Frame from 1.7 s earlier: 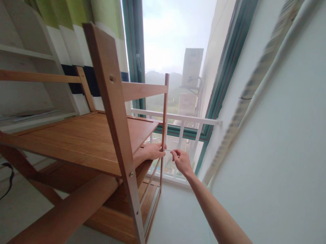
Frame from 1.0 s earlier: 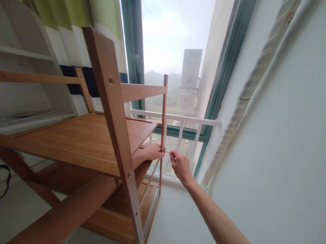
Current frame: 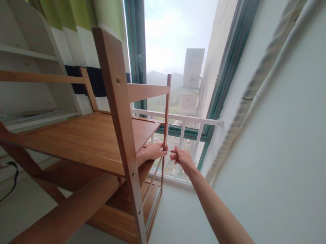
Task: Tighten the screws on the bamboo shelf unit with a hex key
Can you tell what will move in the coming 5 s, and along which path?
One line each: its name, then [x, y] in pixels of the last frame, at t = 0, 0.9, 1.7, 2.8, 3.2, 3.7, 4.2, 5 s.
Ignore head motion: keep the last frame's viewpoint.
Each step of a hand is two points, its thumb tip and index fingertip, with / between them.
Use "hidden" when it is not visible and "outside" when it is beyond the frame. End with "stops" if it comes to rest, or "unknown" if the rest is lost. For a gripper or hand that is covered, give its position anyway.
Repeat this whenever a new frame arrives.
right hand: [175, 147]/[171, 152] [174, 155]/[173, 152] [174, 149]/[174, 158] [175, 150]/[175, 157] [174, 155]/[172, 151] [174, 145]/[173, 150] [173, 150]/[172, 158] [174, 148]/[174, 151]

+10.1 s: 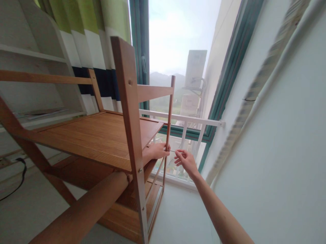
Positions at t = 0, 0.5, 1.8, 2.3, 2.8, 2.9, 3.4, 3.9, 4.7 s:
metal hex key: [174, 151] [174, 152] [174, 149] [170, 175] [153, 209] [153, 209] [153, 212] [150, 214] [153, 213]
left hand: [168, 152]/[168, 151] [168, 152]/[168, 152] [168, 153]/[168, 152] [140, 179]/[147, 177] [144, 225]/[134, 189] [147, 219]/[139, 184] [146, 210]/[144, 184] [147, 211]/[149, 193] [146, 213]/[149, 198]
right hand: [175, 152]/[174, 154] [176, 148]/[175, 152] [178, 148]/[176, 151] [177, 175]/[174, 176] [162, 211]/[159, 210] [160, 211]/[158, 210] [161, 214]/[158, 216] [157, 218]/[154, 219] [160, 210]/[153, 240]

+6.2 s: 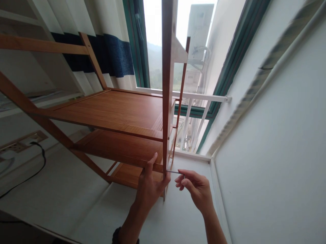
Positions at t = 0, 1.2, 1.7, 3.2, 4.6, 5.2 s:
left hand: [166, 171]/[156, 154] [166, 171]/[156, 154] [165, 171]/[156, 155] [165, 173]/[156, 155] [165, 177]/[162, 164] [165, 175]/[165, 165]
right hand: [182, 180]/[179, 173] [183, 186]/[180, 176] [182, 167]/[180, 173] [182, 175]/[179, 172] [182, 181]/[182, 179] [181, 182]/[179, 181]

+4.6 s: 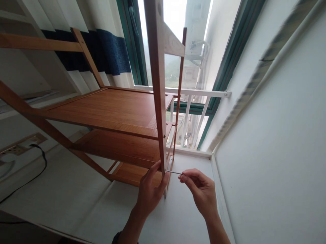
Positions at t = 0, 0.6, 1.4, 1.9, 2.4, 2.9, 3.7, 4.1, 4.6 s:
left hand: [166, 174]/[163, 162] [166, 173]/[166, 163] [165, 169]/[155, 153] stops
right hand: [183, 178]/[182, 176] [182, 179]/[180, 178] [180, 168]/[180, 184] [182, 171]/[178, 174] [182, 169]/[180, 183] [182, 182]/[179, 174] [181, 168]/[179, 187] [182, 182]/[177, 172] [182, 172]/[180, 167]

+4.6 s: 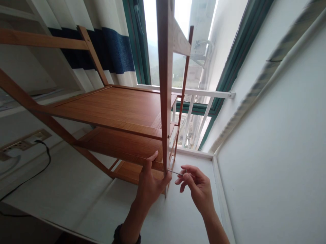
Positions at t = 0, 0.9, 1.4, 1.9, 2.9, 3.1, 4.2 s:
right hand: [184, 173]/[182, 168] [183, 180]/[180, 174] [184, 172]/[183, 175] [188, 177]/[182, 173] [187, 170]/[180, 177] [186, 180]/[179, 172] [180, 169]/[178, 180]

